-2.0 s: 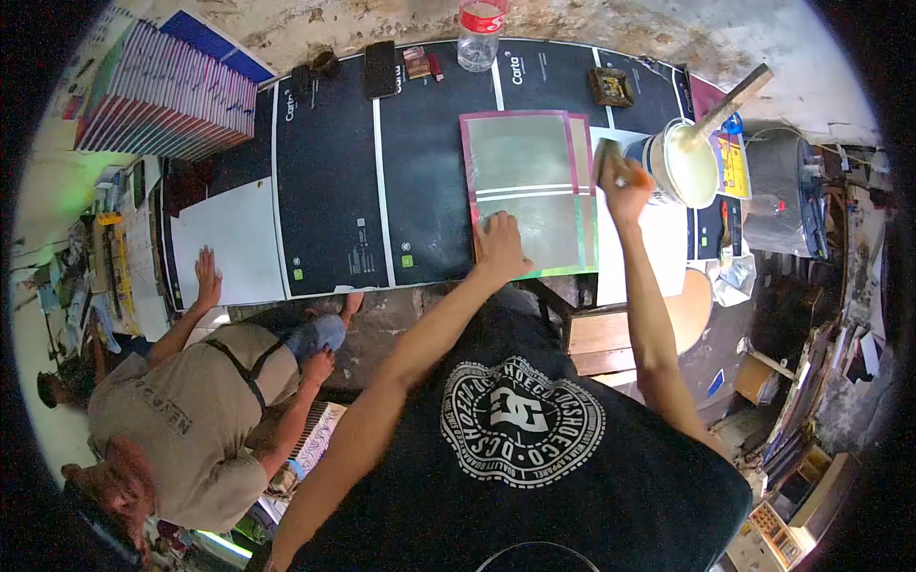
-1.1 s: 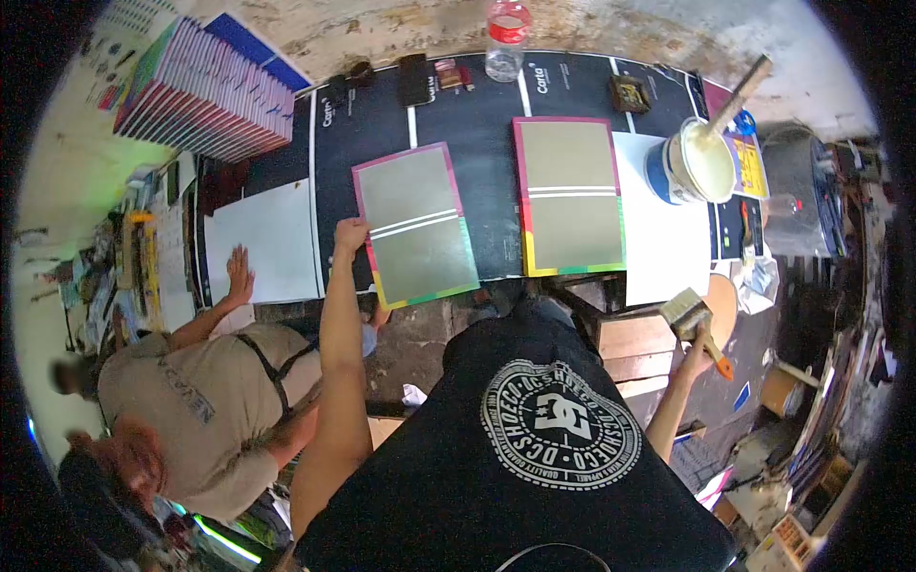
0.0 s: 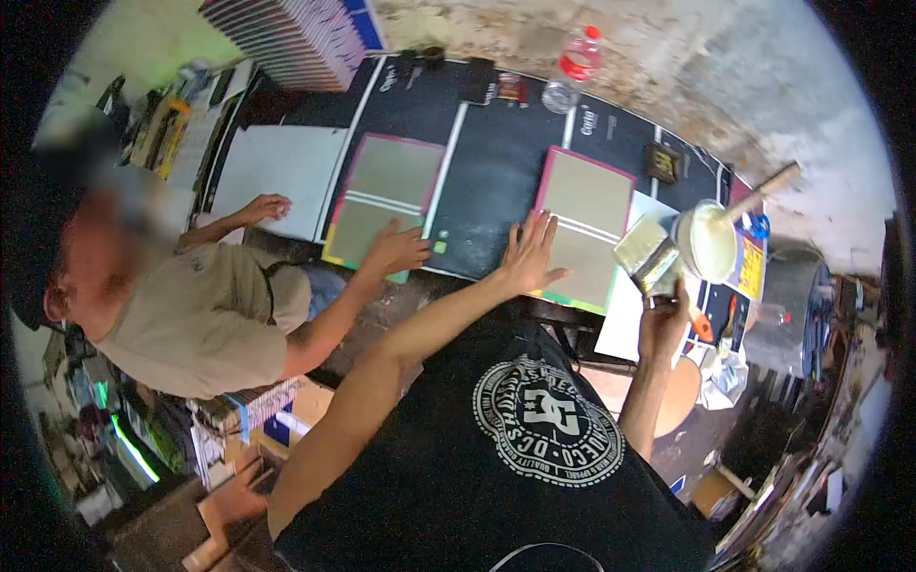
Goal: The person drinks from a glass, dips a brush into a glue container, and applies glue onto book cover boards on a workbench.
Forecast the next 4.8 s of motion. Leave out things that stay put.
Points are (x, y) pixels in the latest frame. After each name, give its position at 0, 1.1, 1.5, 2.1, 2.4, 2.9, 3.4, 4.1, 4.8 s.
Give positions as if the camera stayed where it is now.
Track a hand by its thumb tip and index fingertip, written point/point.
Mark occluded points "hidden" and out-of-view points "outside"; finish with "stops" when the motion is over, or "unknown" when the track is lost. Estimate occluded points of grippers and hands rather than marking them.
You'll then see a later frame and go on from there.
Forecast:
wide glue brush with orange handle: (664, 275) (693, 322) (672, 361) (690, 354) (673, 352) (684, 303) (631, 231) (582, 238) (763, 292)
left hand: (567, 273)/(552, 218) (569, 232)/(558, 203) (561, 220)/(558, 208) (546, 225)/(546, 208) (569, 240)/(566, 202) (532, 297)/(517, 262) (460, 293)/(450, 299) (456, 413)/(453, 415) (421, 291)/(414, 299)
right hand: (684, 286)/(673, 270) (704, 329)/(697, 315) (684, 370)/(679, 356) (702, 362)/(696, 346) (685, 365)/(680, 350) (698, 310)/(692, 300) (646, 229)/(633, 218) (599, 235)/(587, 232) (777, 307)/(771, 292)

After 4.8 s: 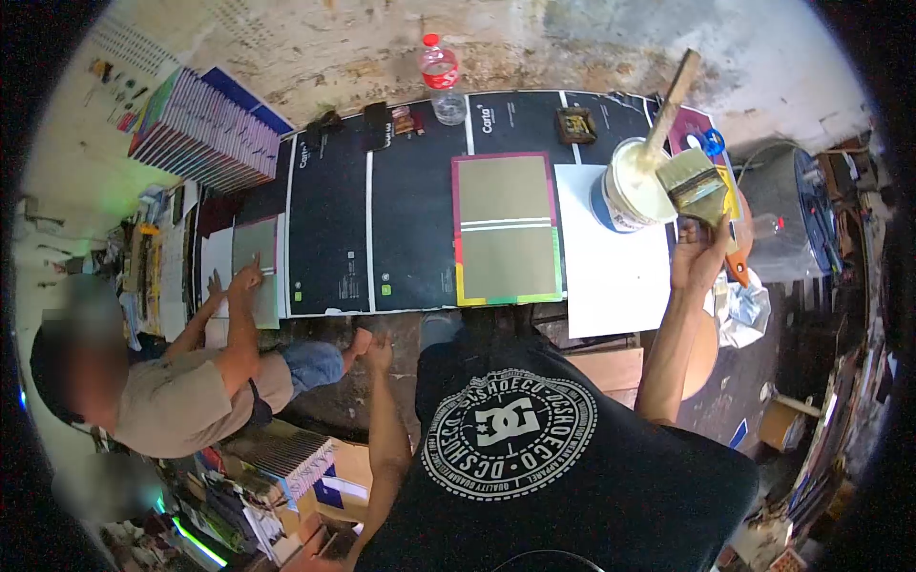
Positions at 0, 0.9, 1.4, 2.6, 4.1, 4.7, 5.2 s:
wide glue brush with orange handle: (706, 209) (661, 181) (670, 173) (625, 159) (563, 186) (535, 204) (545, 246)
left hand: (389, 333)/(386, 342) (395, 383)/(394, 384) (384, 353)/(380, 351) (461, 291)/(447, 270) (467, 311)/(457, 260) stops
right hand: (729, 219)/(716, 204) (661, 177)/(669, 174) (661, 167)/(674, 172) (629, 185)/(615, 129) (569, 179)/(563, 172) (538, 193)/(550, 203) (532, 233)/(536, 244)

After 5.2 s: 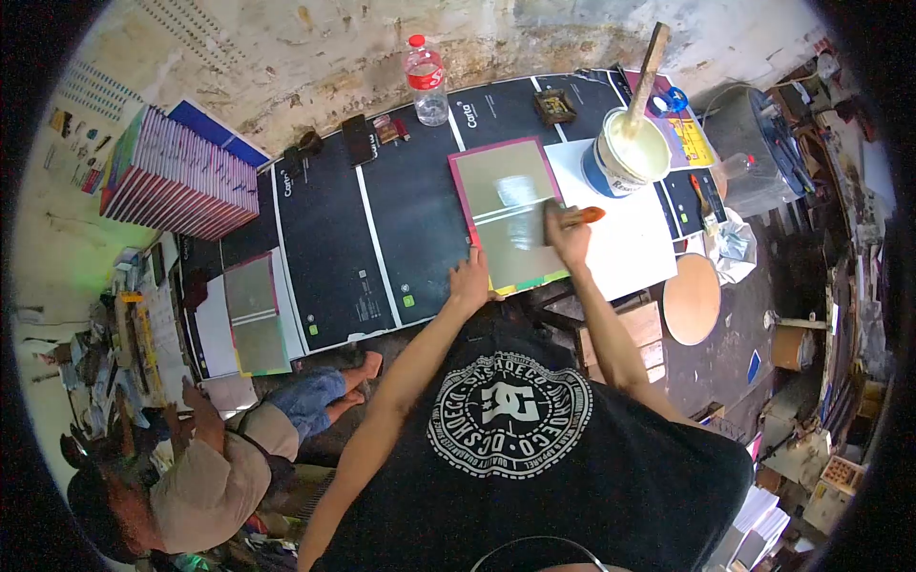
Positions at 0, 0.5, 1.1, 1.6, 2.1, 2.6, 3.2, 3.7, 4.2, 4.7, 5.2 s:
wide glue brush with orange handle: (565, 220) (650, 241) (629, 263) (600, 266) (608, 230) (555, 158) (535, 151) (523, 139) (503, 142) (505, 131) (549, 139)
right hand: (552, 211)/(556, 221) (634, 237)/(640, 231) (626, 259)/(627, 258) (593, 259)/(596, 278) (597, 224)/(602, 231) (547, 167)/(552, 160) (532, 158)/(538, 153) (523, 137)/(528, 135) (497, 153)/(497, 141) (500, 140)/(503, 136) (539, 141)/(541, 131)

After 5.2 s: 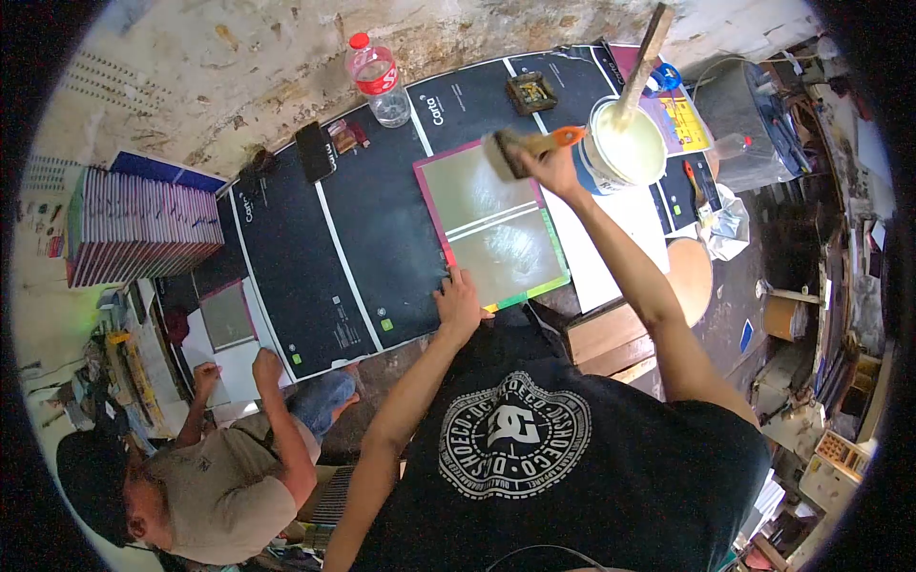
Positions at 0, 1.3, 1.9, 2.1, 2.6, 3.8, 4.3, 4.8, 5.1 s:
wide glue brush with orange handle: (527, 149) (565, 234) (613, 255) (543, 270) (588, 231) (551, 261) (555, 236) (546, 157) (524, 126)
right hand: (514, 153)/(516, 137) (557, 233)/(561, 234) (605, 248)/(611, 248) (534, 269)/(543, 264) (574, 227)/(578, 229) (534, 259)/(542, 256) (545, 242)/(546, 233) (543, 163)/(548, 160) (526, 132)/(526, 121)

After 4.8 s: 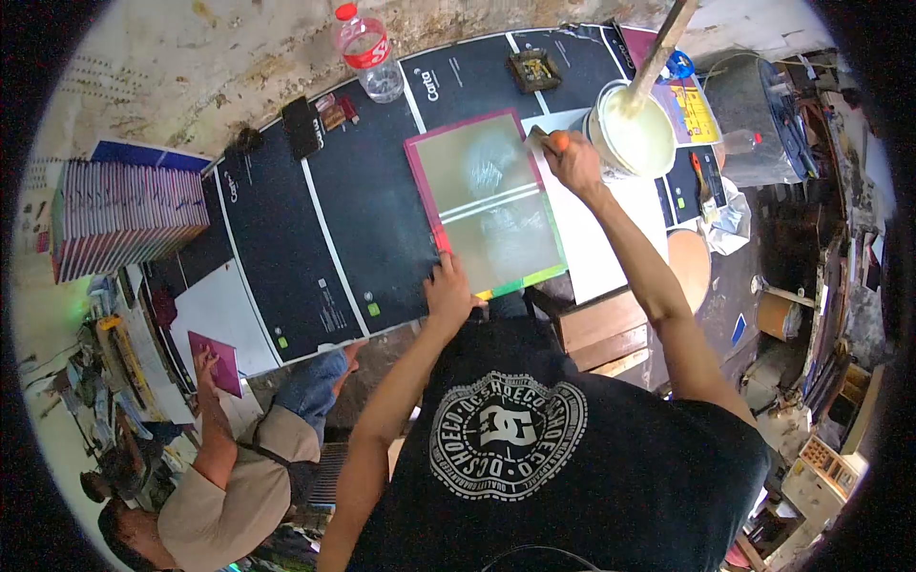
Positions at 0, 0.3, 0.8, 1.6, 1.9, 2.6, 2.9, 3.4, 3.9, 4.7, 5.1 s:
wide glue brush with orange handle: (548, 142) (526, 105) (477, 97) (531, 79) (538, 162) (540, 243) (624, 280) (670, 318) (535, 153) (424, 145) (405, 129)
left hand: (481, 303)/(451, 256) (480, 300)/(453, 260) (480, 299)/(456, 262) (481, 301)/(456, 262) (481, 300)/(455, 260) (476, 293)/(459, 263) (487, 306)/(461, 263) (565, 203)/(542, 182) (517, 257)/(489, 240) (507, 265)/(488, 257) (510, 267)/(489, 256)
right hand: (544, 147)/(550, 144) (527, 112)/(528, 101) (477, 111)/(482, 103) (525, 92)/(531, 87) (527, 165)/(535, 170) (528, 246)/(534, 244) (612, 273)/(616, 277) (673, 311)/(676, 307) (525, 163)/(523, 152) (424, 136)/(422, 127) (409, 130)/(402, 119)

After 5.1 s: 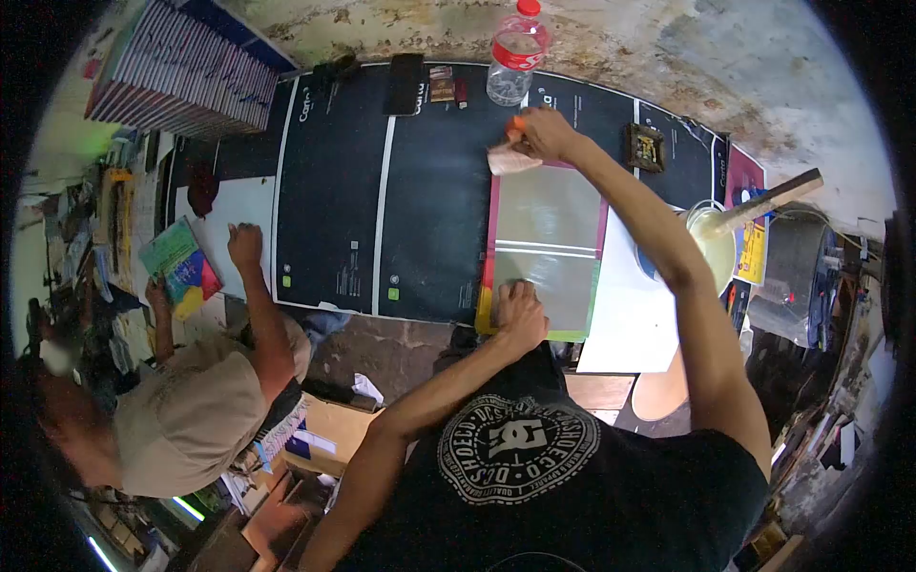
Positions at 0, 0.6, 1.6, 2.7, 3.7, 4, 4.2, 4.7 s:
wide glue brush with orange handle: (514, 146) (547, 229) (471, 266) (465, 351) (518, 300) (486, 371) (508, 356) (535, 375)
left hand: (545, 321)/(530, 301) (591, 165)/(567, 173) (587, 177)/(566, 175) (585, 184)/(570, 165) (581, 190)/(559, 178) (584, 189)/(562, 189) stops
right hand: (518, 149)/(516, 134) (553, 233)/(545, 202) (487, 278)/(481, 247) (476, 355)/(471, 331) (522, 311)/(521, 279) (494, 377)/(486, 355) (510, 367)/(505, 347) (541, 380)/(527, 366)

